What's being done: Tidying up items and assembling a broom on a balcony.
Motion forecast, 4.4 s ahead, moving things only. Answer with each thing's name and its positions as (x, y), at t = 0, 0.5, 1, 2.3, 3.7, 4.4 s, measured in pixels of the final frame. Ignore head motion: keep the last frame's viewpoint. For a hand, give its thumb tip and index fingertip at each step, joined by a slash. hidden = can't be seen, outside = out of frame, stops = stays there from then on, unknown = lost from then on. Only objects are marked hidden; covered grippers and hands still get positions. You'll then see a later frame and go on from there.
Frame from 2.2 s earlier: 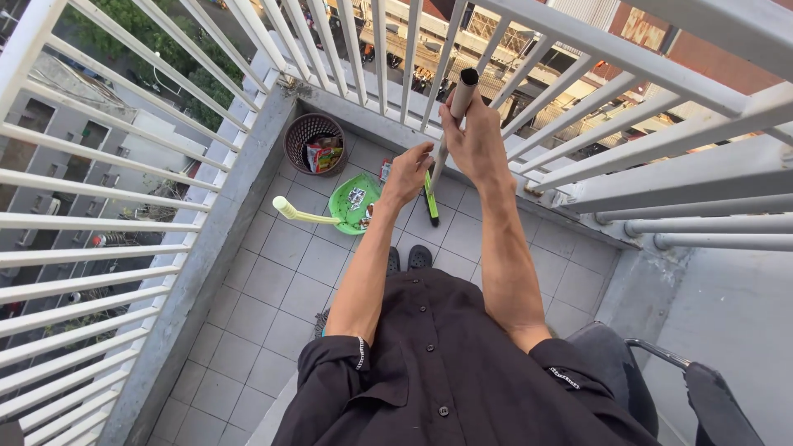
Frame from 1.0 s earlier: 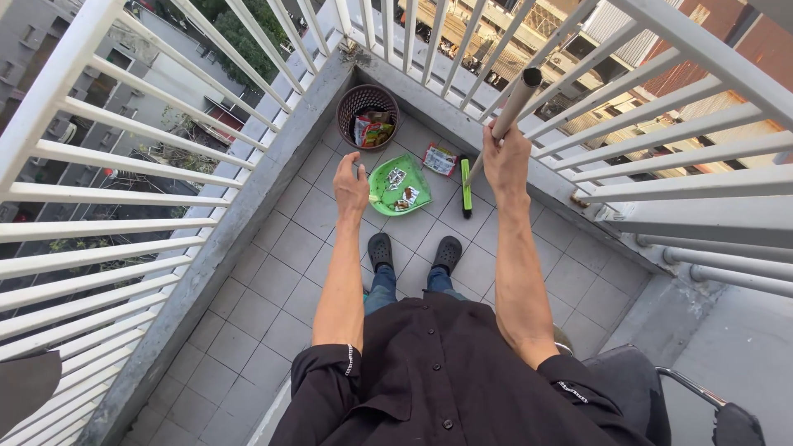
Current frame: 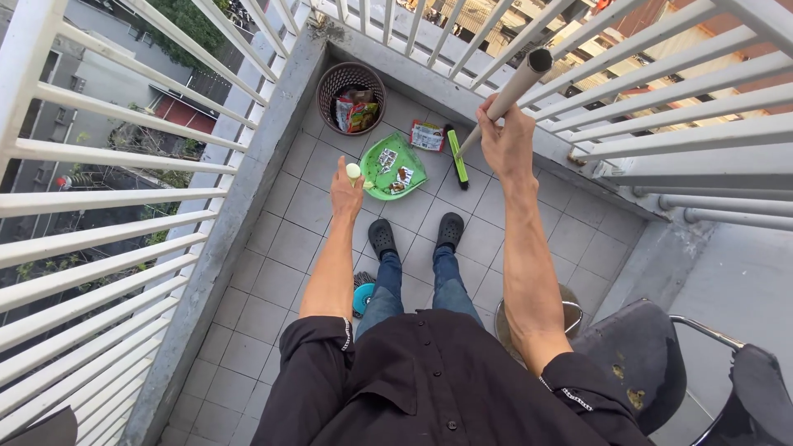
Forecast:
broom with beige handle and green head: (476, 134) (473, 127) (459, 122) (446, 130) (448, 129) (460, 142)
red and white snack packet: (426, 136) (426, 136) (419, 138) (391, 160) (395, 168) (395, 178)
left hand: (362, 177)/(342, 156) (359, 171)/(352, 159) (364, 168)/(358, 154) (367, 175)/(362, 160) (370, 188)/(364, 181) (374, 192)/(363, 185)
right hand: (479, 109)/(484, 108) (478, 101)/(483, 101) (456, 102)/(462, 101) (446, 113)/(451, 108) (440, 123)/(445, 121) (455, 127)/(462, 124)

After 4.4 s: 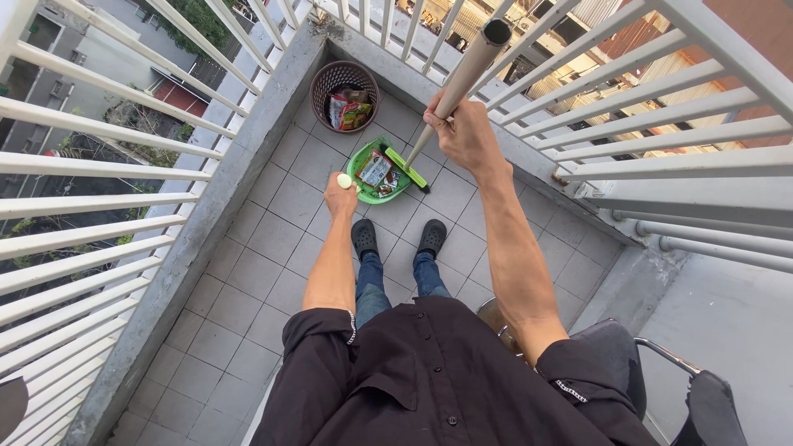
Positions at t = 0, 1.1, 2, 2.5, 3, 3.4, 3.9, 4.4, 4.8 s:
broom with beige handle and green head: (429, 130) (479, 158) (486, 143) (464, 130) (440, 117) (424, 113) (426, 95) (432, 90) (436, 95)
green long-handled dustpan: (377, 172) (375, 199) (407, 205) (385, 180) (340, 130) (325, 111) (331, 98) (337, 78) (351, 76)
red and white snack packet: (375, 170) (372, 198) (404, 203) (382, 177) (336, 126) (322, 104) (331, 94) (338, 74) (358, 78)
left hand: (353, 182)/(342, 174) (342, 191)/(329, 187) (337, 174)/(318, 171) (313, 154)/(288, 148) (306, 126)/(285, 115) (316, 125)/(301, 111) (342, 126)/(335, 108) (374, 132)/(379, 109) (380, 141)/(387, 122)
right hand: (425, 114)/(431, 112) (476, 117)/(487, 113) (482, 93)/(494, 87) (461, 77)/(472, 72) (438, 66)/(449, 61) (423, 64)/(434, 61) (421, 39)/(431, 38) (424, 39)/(435, 34) (426, 45)/(437, 36)

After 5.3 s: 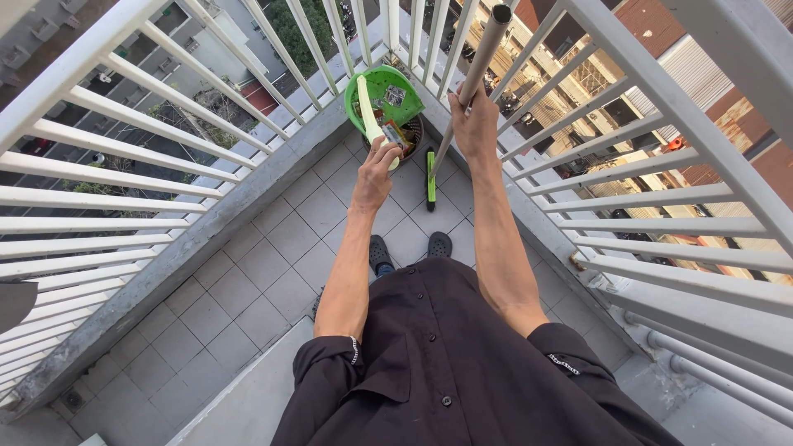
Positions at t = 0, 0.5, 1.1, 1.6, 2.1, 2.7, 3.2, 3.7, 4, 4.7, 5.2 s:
broom with beige handle and green head: (447, 139) (445, 141) (442, 140) (440, 143) (445, 140) (449, 155) (479, 177) (545, 250) (593, 316) (670, 440) outside
green long-handled dustpan: (380, 102) (380, 99) (378, 106) (373, 108) (376, 114) (392, 136) (416, 173) (453, 224) (482, 260) (557, 329) (600, 355)
left hand: (386, 168)/(400, 152) (383, 164)/(394, 152) (381, 173)/(391, 162) (376, 170)/(383, 159) (364, 150)/(369, 134) (367, 133)/(367, 116) (402, 149)/(404, 131) (448, 176)/(456, 161) (493, 215)/(509, 205) (596, 297)/(622, 301) (651, 353)/(682, 360)
right hand: (450, 94)/(460, 91) (447, 96)/(457, 94) (444, 98)/(454, 95) (443, 100)/(451, 101) (451, 92)/(460, 91) (466, 107)/(475, 106) (507, 129)/(520, 130) (579, 214)/(592, 217) (639, 293)/(653, 299) (711, 440)/outside outside

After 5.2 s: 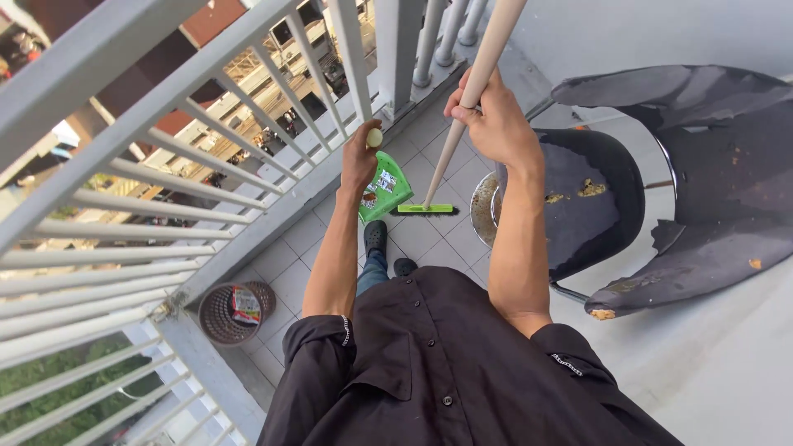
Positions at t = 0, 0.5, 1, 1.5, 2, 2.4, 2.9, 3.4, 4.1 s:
broom with beige handle and green head: (455, 134) (469, 94) (503, 52) outside outside outside outside outside outside
green long-handled dustpan: (383, 188) (399, 151) (429, 121) (458, 87) (482, 59) (479, 52) (494, 42) (494, 50) (503, 47)
left hand: (379, 144)/(378, 122) (404, 108)/(411, 89) (448, 76)/(459, 61) (488, 36)/(505, 21) (517, 4)/outside outside outside outside outside
right hand: (455, 105)/(464, 84) (473, 73)/(480, 64) (514, 28)/(525, 16) outside outside outside outside outside outside

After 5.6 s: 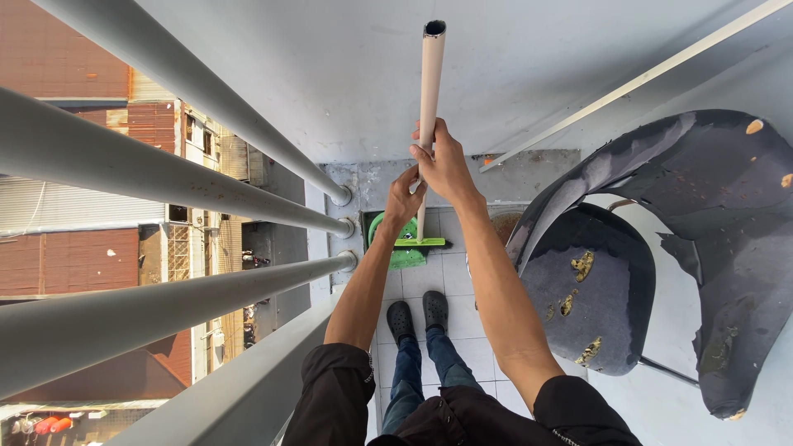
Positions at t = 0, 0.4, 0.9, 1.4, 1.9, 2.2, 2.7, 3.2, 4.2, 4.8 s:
broom with beige handle and green head: (425, 167) (425, 157) (424, 147) (426, 140) (429, 135) (430, 127) (430, 122) (424, 122) (425, 134) (425, 134)
left hand: (424, 183)/(425, 164) (431, 169)/(428, 148) (440, 126)/(439, 100) (445, 65)/(445, 35) (438, 46)/(440, 7) (438, 49)/(436, 6) (437, 63)/(428, 22) (417, 94)/(408, 58) (418, 106)/(413, 75) (421, 155)/(410, 122)
right hand: (412, 146)/(418, 125) (424, 132)/(430, 120) (438, 95)/(444, 76) (453, 33)/(454, 13) (444, 11)/outside (440, 16)/outside (437, 42)/outside (423, 58)/(443, 14) (442, 74)/(467, 37) (448, 140)/(468, 99)

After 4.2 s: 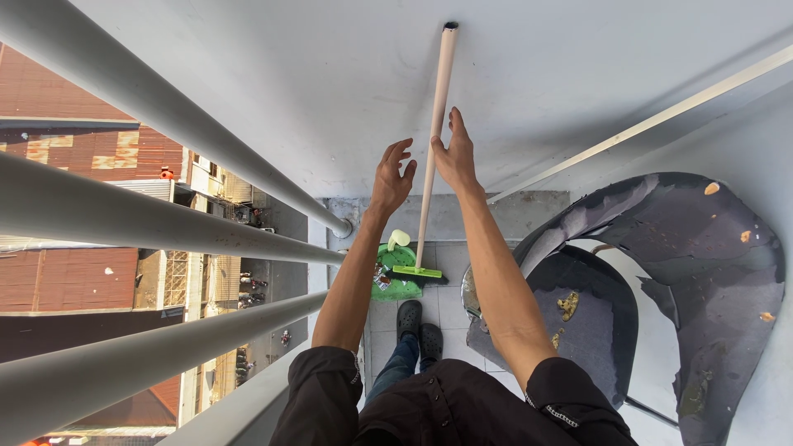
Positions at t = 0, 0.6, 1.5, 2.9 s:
left hand: (414, 163)/(410, 138) (415, 207)/(406, 179) (394, 348)/(383, 322) outside
right hand: (435, 137)/(456, 107) (439, 194)/(456, 161) (447, 334)/(456, 302) outside

